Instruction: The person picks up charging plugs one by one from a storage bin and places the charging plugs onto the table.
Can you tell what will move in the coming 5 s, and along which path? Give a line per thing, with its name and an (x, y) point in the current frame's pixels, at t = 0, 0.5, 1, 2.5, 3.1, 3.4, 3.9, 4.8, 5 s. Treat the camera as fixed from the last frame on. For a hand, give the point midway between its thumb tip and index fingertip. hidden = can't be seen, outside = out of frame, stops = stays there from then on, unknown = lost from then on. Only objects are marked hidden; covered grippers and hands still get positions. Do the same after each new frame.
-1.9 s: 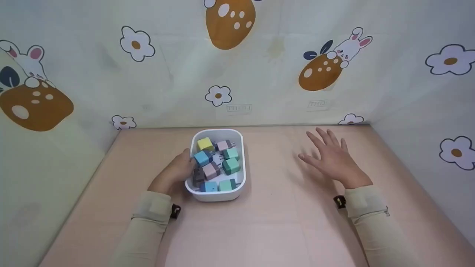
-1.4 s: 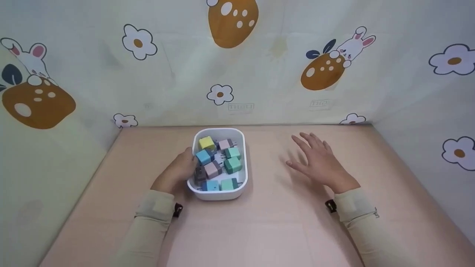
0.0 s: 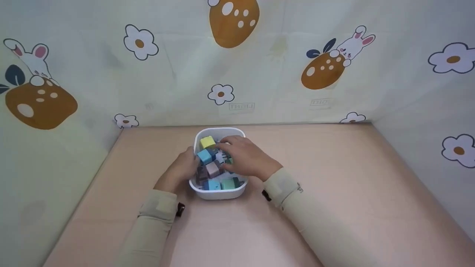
blue charging plug: (206, 156) hidden hidden (211, 158) (221, 154) (231, 148) (243, 141) (262, 134) (264, 134)
right hand: (214, 158) (199, 163) (201, 163) (208, 159) (215, 157) (223, 152) (236, 143) (255, 136) (257, 136)

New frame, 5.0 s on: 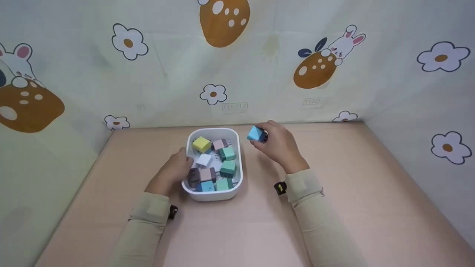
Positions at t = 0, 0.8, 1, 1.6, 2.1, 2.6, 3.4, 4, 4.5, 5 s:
blue charging plug: (257, 134) (259, 141) (260, 143) (259, 146) (262, 150) stops
right hand: (250, 136) (254, 143) (254, 146) (254, 149) (256, 152) (256, 155) stops

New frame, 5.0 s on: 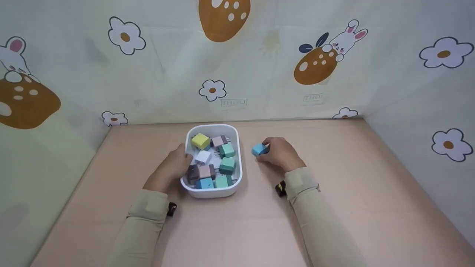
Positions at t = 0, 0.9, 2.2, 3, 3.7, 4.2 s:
right hand: (257, 154) (259, 148) (245, 138) (223, 152) (207, 170) (207, 177)

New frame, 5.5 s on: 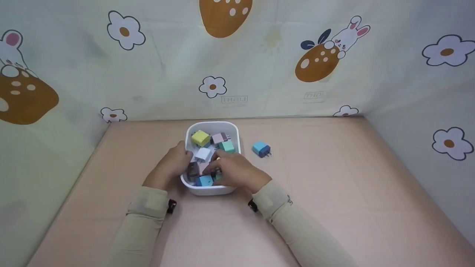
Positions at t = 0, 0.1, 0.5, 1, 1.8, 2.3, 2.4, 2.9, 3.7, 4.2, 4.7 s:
pink charging plug: (204, 168) (204, 168) (205, 168) (207, 169) (208, 165) (209, 160) (209, 159) (220, 151) (242, 132) (261, 125) (269, 127)
right hand: (206, 183) (206, 181) (205, 179) (206, 174) (209, 172) (208, 165) (208, 163) (217, 154) (242, 135) (259, 128) (267, 130)

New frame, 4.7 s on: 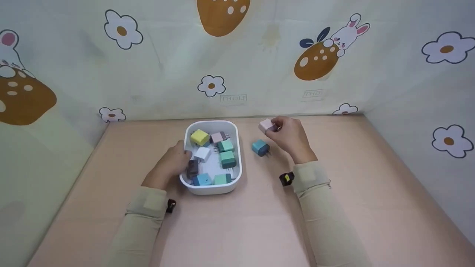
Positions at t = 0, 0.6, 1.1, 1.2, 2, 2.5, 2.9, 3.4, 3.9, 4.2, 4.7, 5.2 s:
pink charging plug: (268, 126) (272, 130) (274, 133) (275, 134) (278, 140) (278, 141) stops
right hand: (266, 129) (271, 132) (273, 136) (273, 137) (276, 143) (276, 143) (275, 142) (275, 142) (275, 142) (275, 142) (275, 142) (272, 133)

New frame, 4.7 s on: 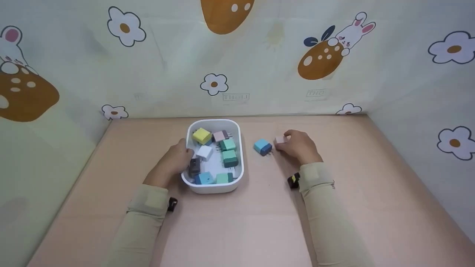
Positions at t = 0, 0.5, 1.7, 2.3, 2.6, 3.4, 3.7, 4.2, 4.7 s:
right hand: (278, 141) (274, 132) (219, 156) (219, 161) (220, 164) (219, 164) stops

